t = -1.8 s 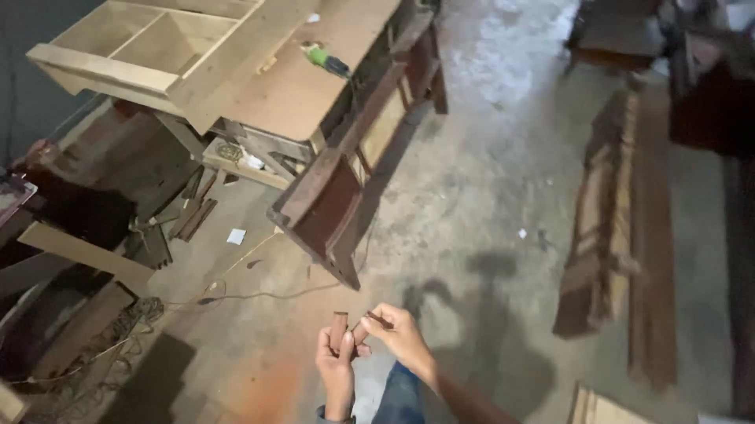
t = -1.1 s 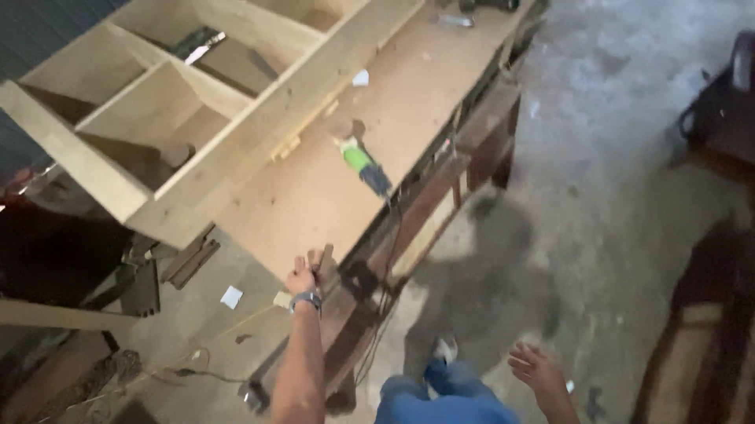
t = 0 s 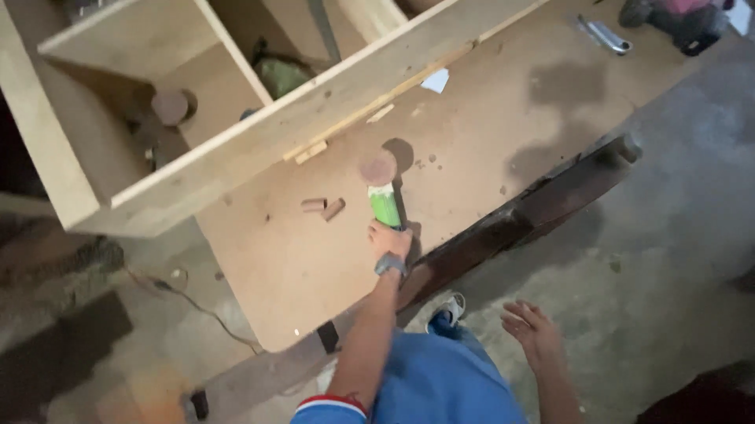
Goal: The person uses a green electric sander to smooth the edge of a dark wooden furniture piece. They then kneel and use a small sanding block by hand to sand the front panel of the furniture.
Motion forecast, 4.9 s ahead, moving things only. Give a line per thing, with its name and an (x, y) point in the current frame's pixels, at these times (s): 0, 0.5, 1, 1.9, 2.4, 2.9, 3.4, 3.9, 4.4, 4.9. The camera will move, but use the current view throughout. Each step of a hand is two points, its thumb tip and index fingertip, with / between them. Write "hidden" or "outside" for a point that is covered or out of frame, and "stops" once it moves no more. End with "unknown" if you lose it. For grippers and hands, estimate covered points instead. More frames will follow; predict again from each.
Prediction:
green electric sander: (385, 208) (456, 260) (470, 263) (488, 305) (453, 338) (417, 359) (399, 357) stops
small reddish wooden block: (334, 210) (334, 210) (334, 210) (350, 211) (378, 275) (374, 293) stops
left hand: (412, 230)/(382, 227) (471, 293)/(462, 272) (422, 310)/(418, 308) (351, 225)/(349, 213) (374, 277)/(375, 274) (369, 288)/(376, 282) (368, 287)/(372, 279) stops
right hand: (527, 309)/(518, 307) (458, 233)/(443, 238) (488, 246)/(478, 240) (501, 292)/(502, 292) (452, 316)/(481, 313) (409, 342)/(433, 328) (391, 338)/(420, 328) (391, 336)/(422, 323) (388, 340)/(421, 325) (385, 342)/(419, 327)

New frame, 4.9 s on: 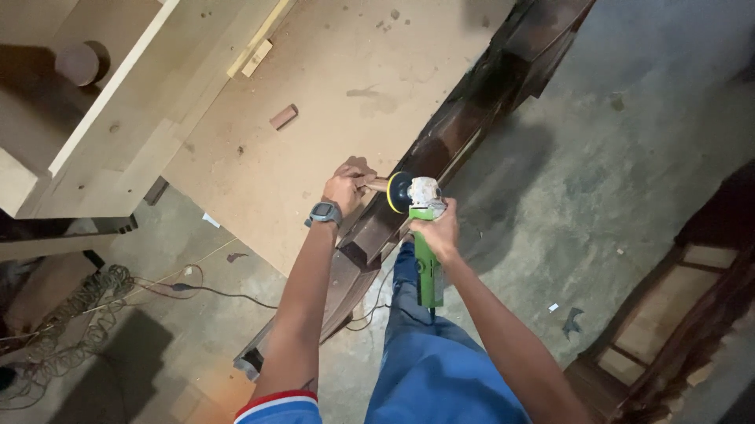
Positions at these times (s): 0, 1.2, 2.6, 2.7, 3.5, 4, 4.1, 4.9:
green electric sander: (425, 236) (405, 250) (424, 238) (427, 239) (431, 233) (439, 229) stops
right hand: (408, 227)/(437, 203) (393, 237)/(426, 223) (410, 225)/(443, 208) (411, 227)/(444, 208) stops

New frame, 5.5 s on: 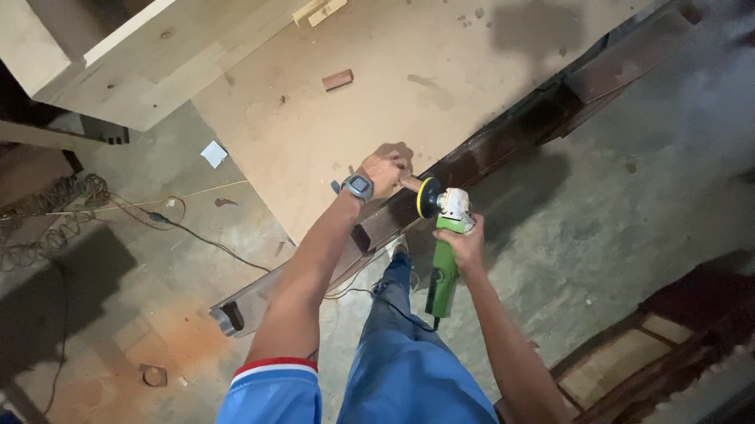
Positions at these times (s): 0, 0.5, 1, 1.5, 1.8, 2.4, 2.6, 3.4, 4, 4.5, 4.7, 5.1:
green electric sander: (447, 244) (434, 251) (431, 250) (439, 254) (440, 252) (427, 267) (423, 272) (422, 265) (419, 261) (411, 263) (405, 264) (396, 266)
small reddish wooden block: (410, 183) (410, 181) (411, 180) (401, 168) (383, 165) (383, 183) (382, 185) (389, 194) stops
left hand: (400, 182)/(403, 178) (401, 183)/(406, 175) (402, 186)/(403, 178) (395, 182)/(395, 161) (391, 170)/(389, 156) (383, 175)/(366, 172) (383, 176)/(379, 173) (380, 191)/(397, 182) stops
right hand: (433, 233)/(463, 215) (421, 236)/(456, 226) (418, 234)/(454, 228) (429, 238)/(466, 236) (431, 238)/(467, 236) (416, 254)/(455, 245) (411, 258)/(450, 245) (412, 245)/(416, 243) (406, 244)/(416, 236) (398, 249)/(425, 239) (395, 249)/(426, 240) (385, 253)/(422, 248)

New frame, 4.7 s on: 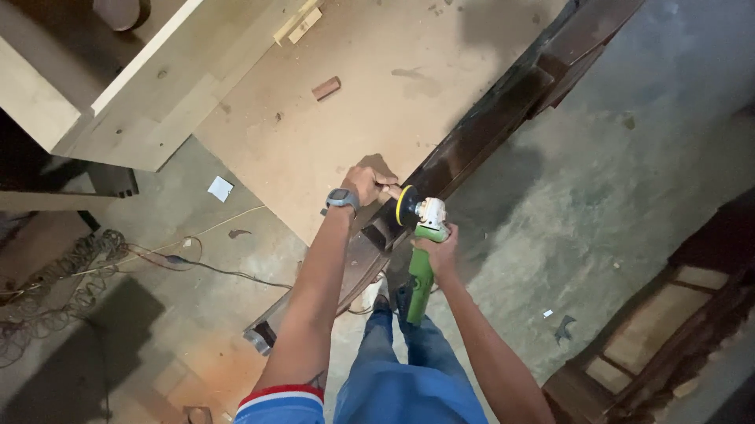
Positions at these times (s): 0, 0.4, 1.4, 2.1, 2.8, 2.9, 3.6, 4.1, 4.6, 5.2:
green electric sander: (423, 253) (414, 257) (416, 262) (415, 262) (412, 260) (417, 259) (434, 248) (439, 250) (436, 251) (418, 256)

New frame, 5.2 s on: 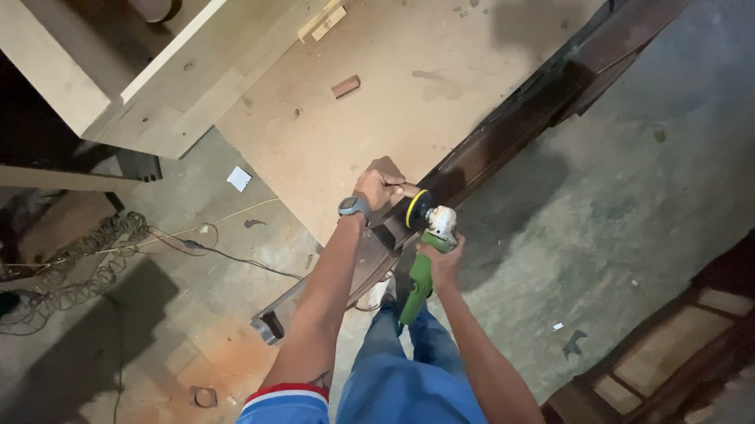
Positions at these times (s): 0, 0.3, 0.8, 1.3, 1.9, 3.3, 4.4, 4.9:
green electric sander: (427, 257) (421, 262) (450, 275) (443, 284) (428, 264) (446, 251) (438, 253) (433, 255)
small reddish wooden block: (408, 190) (406, 188) (399, 189) (350, 192) (327, 192) (329, 167) stops
small reddish wooden block: (346, 86) (346, 86) (346, 86) (346, 86) (346, 86) (402, 188) (403, 195) (401, 194)
left hand: (401, 187)/(404, 180) (401, 186)/(404, 179) (394, 199)/(393, 184) (356, 201)/(350, 175) (327, 195)/(320, 179) (398, 192)/(400, 181) (393, 198)/(402, 192) (395, 197)/(401, 191)
right hand: (418, 243)/(451, 232) (412, 251)/(445, 242) (443, 256)/(470, 250) (446, 265)/(455, 254) (428, 246)/(434, 236) (435, 235)/(466, 227) (428, 240)/(454, 226) (421, 244)/(453, 230)

